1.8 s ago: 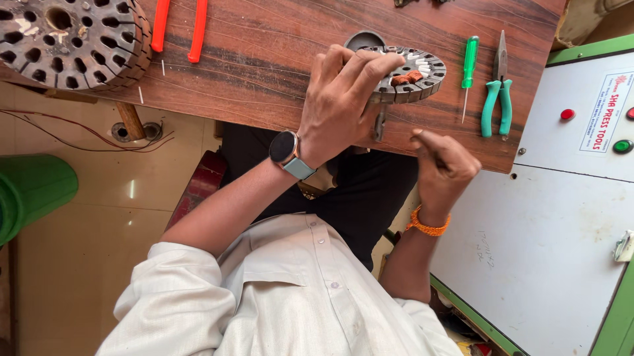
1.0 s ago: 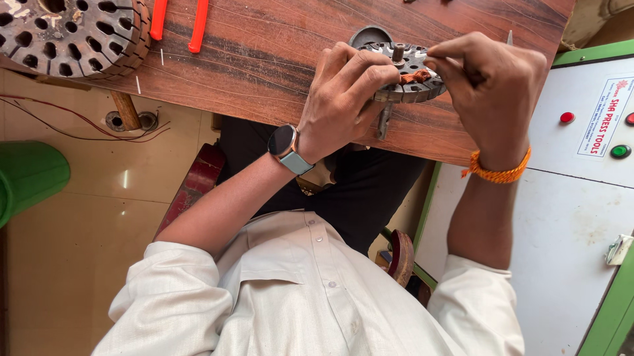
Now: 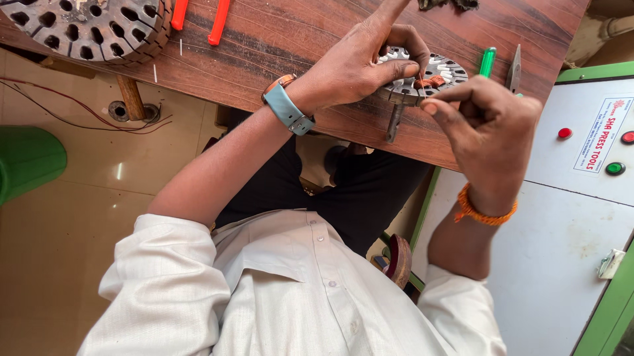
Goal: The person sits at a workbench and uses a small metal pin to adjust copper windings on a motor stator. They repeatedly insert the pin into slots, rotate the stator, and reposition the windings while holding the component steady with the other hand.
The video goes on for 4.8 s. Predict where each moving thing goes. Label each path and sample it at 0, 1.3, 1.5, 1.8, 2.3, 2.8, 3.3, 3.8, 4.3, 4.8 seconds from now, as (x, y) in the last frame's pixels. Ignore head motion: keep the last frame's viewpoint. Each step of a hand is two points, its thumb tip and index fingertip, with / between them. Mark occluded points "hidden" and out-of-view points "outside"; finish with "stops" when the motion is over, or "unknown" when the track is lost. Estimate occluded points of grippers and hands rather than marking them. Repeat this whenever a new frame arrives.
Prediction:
thin copper wire strand: (423, 91) (439, 93) (441, 94) (446, 82) (438, 87) (430, 92) (425, 97) (404, 107) (390, 130) (379, 147)
left hand: (411, 68)/outside (400, 98)/(418, 69) (394, 103)/(415, 72) (393, 100)/(416, 73) (418, 90)/(411, 5) (412, 68)/outside (414, 68)/outside (413, 72)/(430, 38) (401, 101)/(419, 61) (404, 105)/(414, 63)
right hand: (429, 95)/(442, 99) (446, 122)/(450, 124) (450, 91)/(456, 93) (457, 75)/(461, 77) (427, 40)/(448, 36) (437, 94)/(444, 94) (426, 108)/(435, 110) (401, 120)/(405, 123) (413, 141)/(416, 138) (396, 149)/(396, 144)

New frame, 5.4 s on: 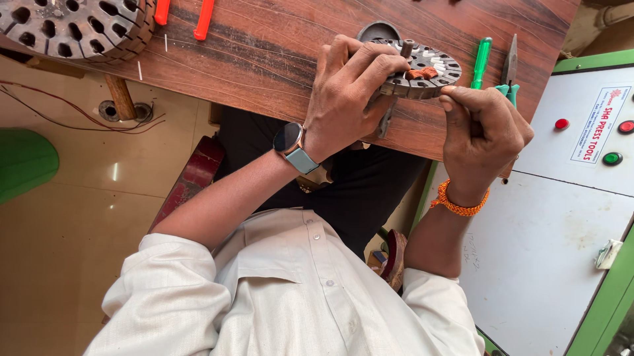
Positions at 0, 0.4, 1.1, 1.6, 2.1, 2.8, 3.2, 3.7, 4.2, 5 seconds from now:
thin copper wire strand: (437, 91) (440, 99) hidden hidden (418, 81) hidden hidden (441, 69) (434, 75) (422, 83)
left hand: (391, 93)/(403, 62) (394, 94)/(407, 65) (396, 93)/(407, 64) (421, 58)/outside (400, 66)/outside (410, 83)/(427, 32) (386, 85)/(403, 58) (393, 93)/(406, 64) (411, 106)/(409, 49) (417, 64)/(429, 32)
right hand: (445, 88)/(454, 92) (451, 94)/(458, 104) (434, 29)/(441, 26) (409, 27)/(438, 23) (426, 83)/(435, 73) (387, 116)/(386, 115) (437, 112)/(442, 110) (450, 65)/(455, 66) (437, 22)/(451, 18) (424, 95)/(434, 96)

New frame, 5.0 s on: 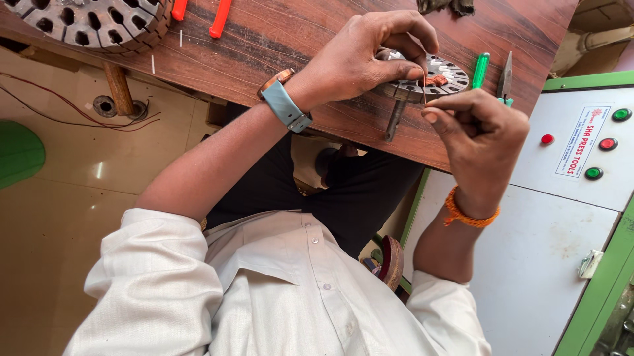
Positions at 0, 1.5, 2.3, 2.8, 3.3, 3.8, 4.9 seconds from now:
thin copper wire strand: (425, 94) (442, 90) (430, 95) (423, 99) hidden hidden hidden
left hand: (420, 76)/(433, 46) (399, 103)/(412, 73) (428, 67)/outside (420, 67)/outside (421, 85)/(430, 48) (398, 97)/(412, 67) (428, 70)/outside
right hand: (426, 105)/(436, 107) (450, 83)/(456, 88) (436, 35)/(452, 35) (428, 112)/(436, 114) (389, 133)/(387, 135) (455, 118)/(459, 119) (438, 25)/(450, 21)

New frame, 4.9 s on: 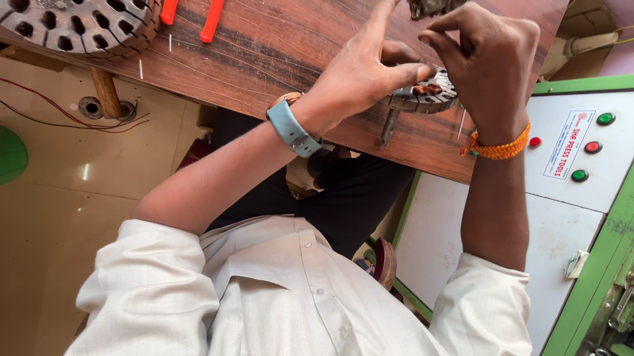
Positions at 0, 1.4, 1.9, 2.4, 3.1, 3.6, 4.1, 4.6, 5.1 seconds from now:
thin copper wire strand: hidden (447, 120) hidden hidden hidden hidden hidden (451, 81) (438, 94)
left hand: (419, 75)/outside (391, 105)/(407, 77) (395, 108)/(405, 78) (402, 107)/(410, 81) (416, 78)/(442, 14) (422, 78)/(429, 53) (394, 98)/(412, 72) (394, 104)/(410, 76) (423, 117)/(418, 37)
right hand: (428, 31)/(440, 28) (456, 124)/(462, 128) (452, 99)/(460, 103) (453, 36)/(463, 44) (444, 90)/(455, 93) (402, 131)/(406, 131) (450, 133)/(452, 134) (463, 72)/(470, 79) (441, 28)/(452, 30)

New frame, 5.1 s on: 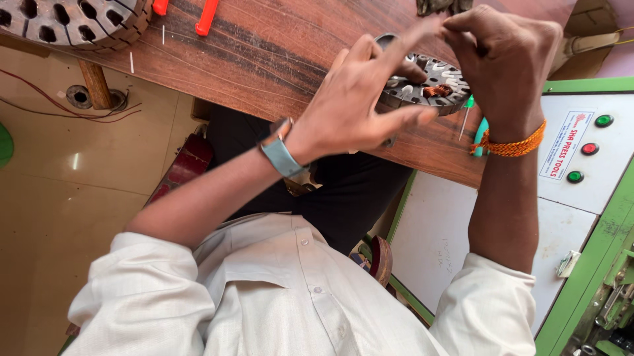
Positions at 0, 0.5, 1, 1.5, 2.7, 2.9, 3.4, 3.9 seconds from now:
thin copper wire strand: (440, 93) (426, 105) (413, 117) hidden hidden hidden hidden (430, 99)
left hand: (424, 117)/(423, 34) (415, 75)/outside (416, 80)/(430, 58) (404, 108)/(423, 73) (405, 101)/(417, 73) (406, 101)/(419, 71) (446, 70)/outside (427, 73)/(438, 51)
right hand: (446, 25)/(457, 28) (446, 71)/(459, 73) (411, 127)/(418, 131) (426, 146)/(427, 143) (476, 79)/(483, 81) (472, 38)/(475, 42) (452, 36)/(463, 37) (438, 108)/(445, 108)

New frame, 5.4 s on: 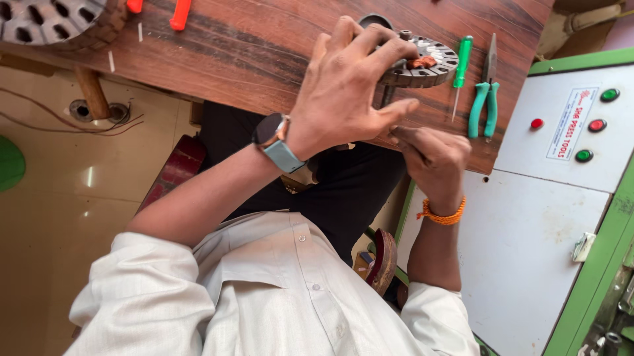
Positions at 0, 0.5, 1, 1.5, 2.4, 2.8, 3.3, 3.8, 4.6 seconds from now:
thin copper wire strand: hidden (438, 89) hidden hidden hidden hidden (445, 77) (443, 37) hidden
left hand: (402, 103)/(407, 52) (389, 85)/(399, 57) (392, 89)/(401, 60) (422, 59)/outside (416, 48)/(436, 6) (397, 80)/(418, 47) (395, 86)/(411, 51) (395, 83)/(413, 55) (416, 43)/outside
right hand: (407, 132)/(403, 130) (444, 90)/(452, 95) (457, 52)/(464, 57) (432, 21)/(446, 21) (405, 113)/(403, 110) (403, 123)/(404, 119) (454, 75)/(462, 75) (456, 26)/(457, 28) (430, 34)/(445, 30)

